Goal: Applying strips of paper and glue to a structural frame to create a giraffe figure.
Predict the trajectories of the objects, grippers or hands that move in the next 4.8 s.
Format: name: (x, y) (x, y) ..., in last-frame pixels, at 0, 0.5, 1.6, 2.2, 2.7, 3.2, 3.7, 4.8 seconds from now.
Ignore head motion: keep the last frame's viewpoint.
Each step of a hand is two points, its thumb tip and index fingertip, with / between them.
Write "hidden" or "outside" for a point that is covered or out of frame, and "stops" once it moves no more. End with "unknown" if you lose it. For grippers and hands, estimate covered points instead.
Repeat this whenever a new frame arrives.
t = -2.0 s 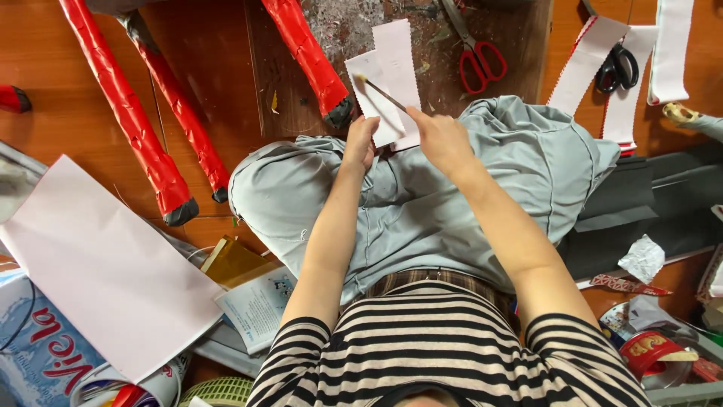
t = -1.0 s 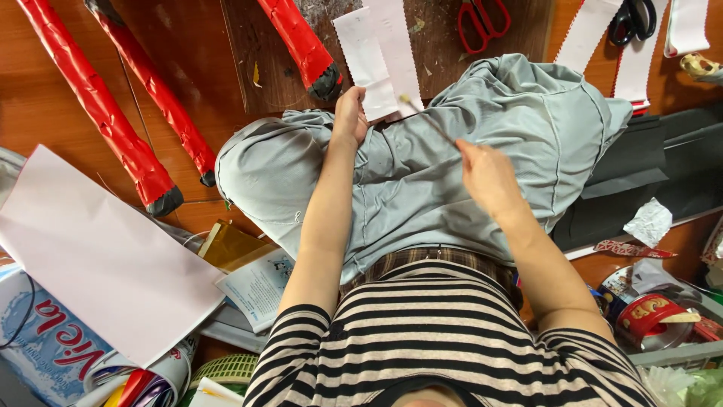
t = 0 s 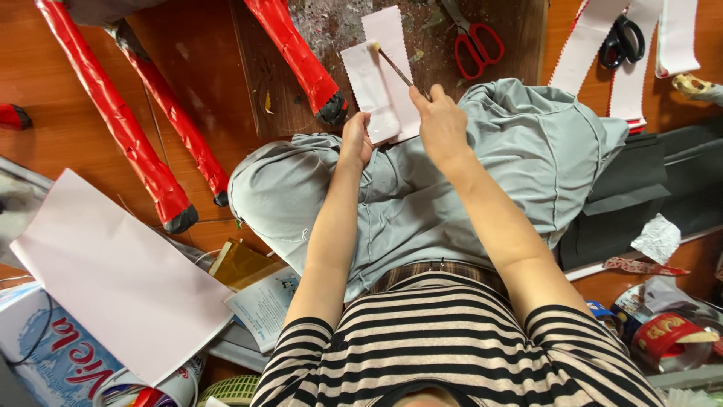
wooden glue stick: (398, 70) (404, 65) hidden outside stops
short red paper strip with white back: (369, 90) (370, 90) (434, 103) (455, 147) (448, 167) outside outside outside
red paper-covered animal figure: (169, 68) (169, 68) (169, 68) outside outside outside outside outside
left hand: (366, 113)/(376, 111) (366, 115)/(375, 112) (375, 78)/(373, 61) outside (396, 90)/(340, 21) (425, 102)/(356, 32) outside outside
right hand: (427, 111)/(411, 91) (439, 104)/(424, 79) (440, 130)/(440, 126) (476, 154)/(470, 152) (462, 151)/(461, 147) outside outside outside

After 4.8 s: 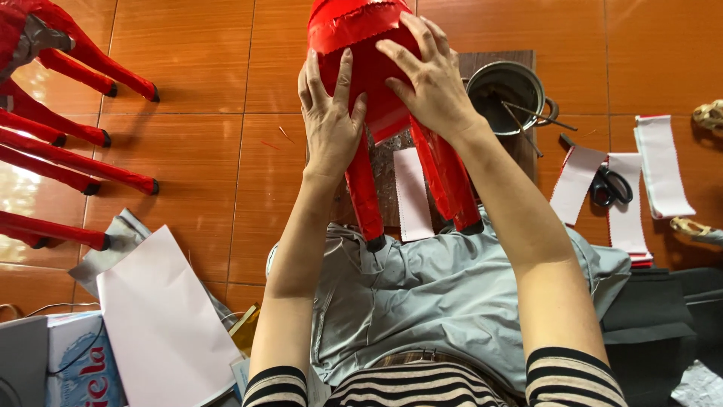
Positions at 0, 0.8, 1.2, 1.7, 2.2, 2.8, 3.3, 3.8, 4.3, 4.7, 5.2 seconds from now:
short red paper strip with white back: (376, 85) (389, 105) (389, 112) (382, 99) (380, 100) (378, 101) (374, 99) hidden hidden hidden hidden
red paper-covered animal figure: (367, 62) (376, 72) (378, 78) (376, 76) (373, 76) (371, 76) (373, 72) (372, 72) (361, 69) (362, 71) (371, 87)
left hand: (365, 97)/(349, 53) (379, 111)/(305, 65) (380, 117)/(309, 64) (374, 120)/(310, 64) (380, 121)/(309, 69) (371, 120)/(304, 68) (372, 123)/(303, 70) (378, 115)/(293, 70) (361, 113)/(311, 70) (355, 111)/(313, 66) (360, 196)/(362, 184)
right hand: (385, 83)/(381, 45) (399, 131)/(397, 120) (402, 136)/(402, 132) (390, 125)/(386, 115) (402, 92)/(388, 84) (381, 112)/(385, 105) (382, 103)/(388, 99) (390, 139)/(391, 136) (380, 106)/(390, 70) (382, 126)/(408, 88) (341, 247)/(352, 197)

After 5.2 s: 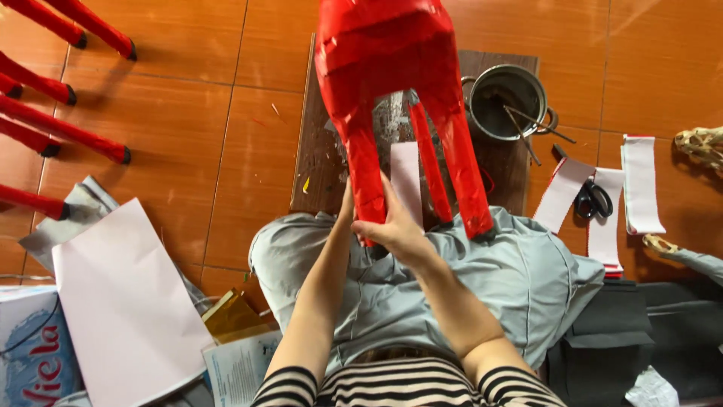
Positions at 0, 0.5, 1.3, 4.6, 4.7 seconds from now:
red paper-covered animal figure: (386, 54) (438, 77) (424, 98) (91, 33) (104, 29)
left hand: (359, 171)/(360, 159) (317, 147)/(300, 133) (331, 157)/(313, 139) (94, 14)/(85, 19) (133, 48)/(110, 49)
right hand: (354, 223)/(364, 171) (433, 161)/(446, 140) (429, 164)/(442, 141) (290, 169)/(283, 150) (290, 169)/(283, 150)

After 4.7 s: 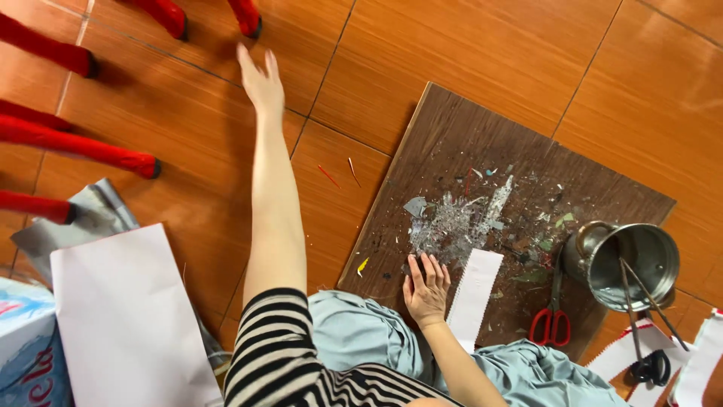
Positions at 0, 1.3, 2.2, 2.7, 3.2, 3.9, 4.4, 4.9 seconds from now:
bamboo animal frame with grey paper: outside outside outside outside outside (515, 273) (452, 244) (464, 276)
left hand: (269, 51)/(237, 38) outside outside/(486, 405) outside outside (385, 357)/(380, 354) (378, 376)/(383, 354) outside/(388, 354)
right hand: (408, 276)/(411, 255) outside unknown

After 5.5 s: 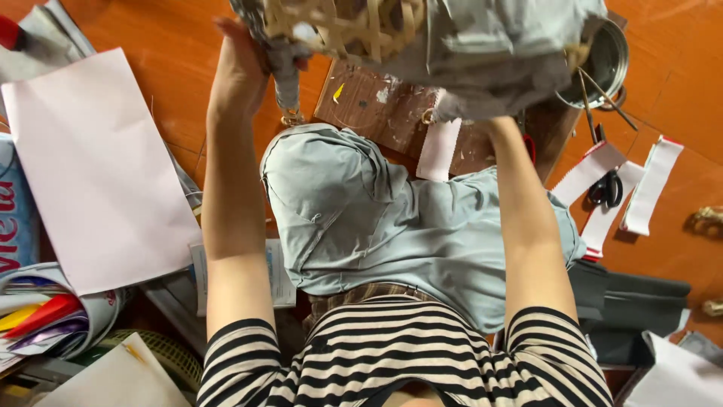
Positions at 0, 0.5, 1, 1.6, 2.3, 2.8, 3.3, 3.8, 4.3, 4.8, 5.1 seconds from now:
bamboo animal frame with grey paper: (424, 40) (395, 78) (401, 72) (438, 53) (489, 47) (490, 58) (497, 47) (453, 60) (446, 53) (452, 11) outside
left hand: (218, 22)/(287, 13) (280, 45)/(274, 18) (291, 41)/(282, 18) (311, 112)/(299, 84) (315, 83)/(281, 37) (315, 91)/(289, 51) (315, 77)/(303, 65) (316, 65)/(299, 42) (324, 90)/(295, 56) (317, 98)/(299, 64) (312, 84)/(305, 68)
right hand: (454, 119)/(451, 91) (456, 112)/(455, 88) (469, 122)/(468, 108) (443, 119)/(451, 100) (450, 121)/(468, 93) (464, 118)/(492, 80) (410, 154)/(393, 121) (378, 132)/(365, 105) (399, 99)/(386, 83) (455, 121)/(475, 101) (447, 102)/(452, 94)

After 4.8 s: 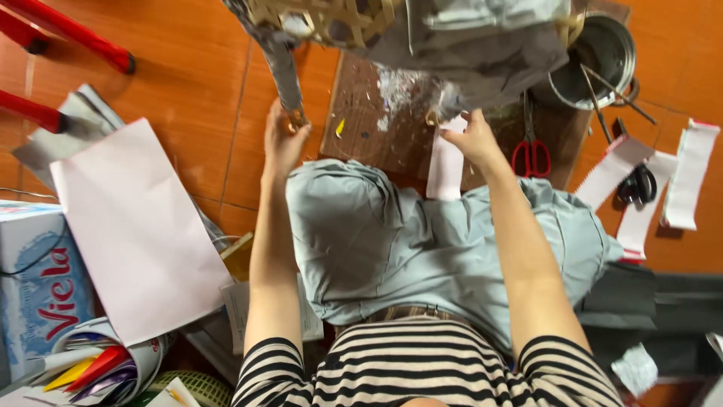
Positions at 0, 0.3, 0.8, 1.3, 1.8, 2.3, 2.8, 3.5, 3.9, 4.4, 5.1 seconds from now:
bamboo animal frame with grey paper: (424, 34) outside (440, 35) (473, 47) stops
black paper sheet: hidden hidden hidden hidden (595, 330) (591, 327) (673, 304) (408, 183) (374, 165) (367, 140) (384, 144)
left hand: (309, 126)/(288, 96) (303, 114)/(295, 99) (293, 86)/(263, 53) (418, 266)/(424, 264) (438, 242)/(445, 240) (431, 244)/(438, 242) (431, 236)/(436, 230) (381, 192)/(385, 190) (346, 162)/(363, 162) (351, 151)/(381, 157) (382, 142)/(375, 134)
right hand: (442, 132)/(458, 110) (431, 115)/(435, 107) (425, 125)/(425, 126) (482, 167)/(481, 159) (612, 333)/(627, 347) (599, 320)/(591, 326) (661, 306)/(669, 314) (439, 203)/(439, 188) (411, 173)/(411, 153) (407, 173)/(411, 164) (410, 135)/(415, 140)

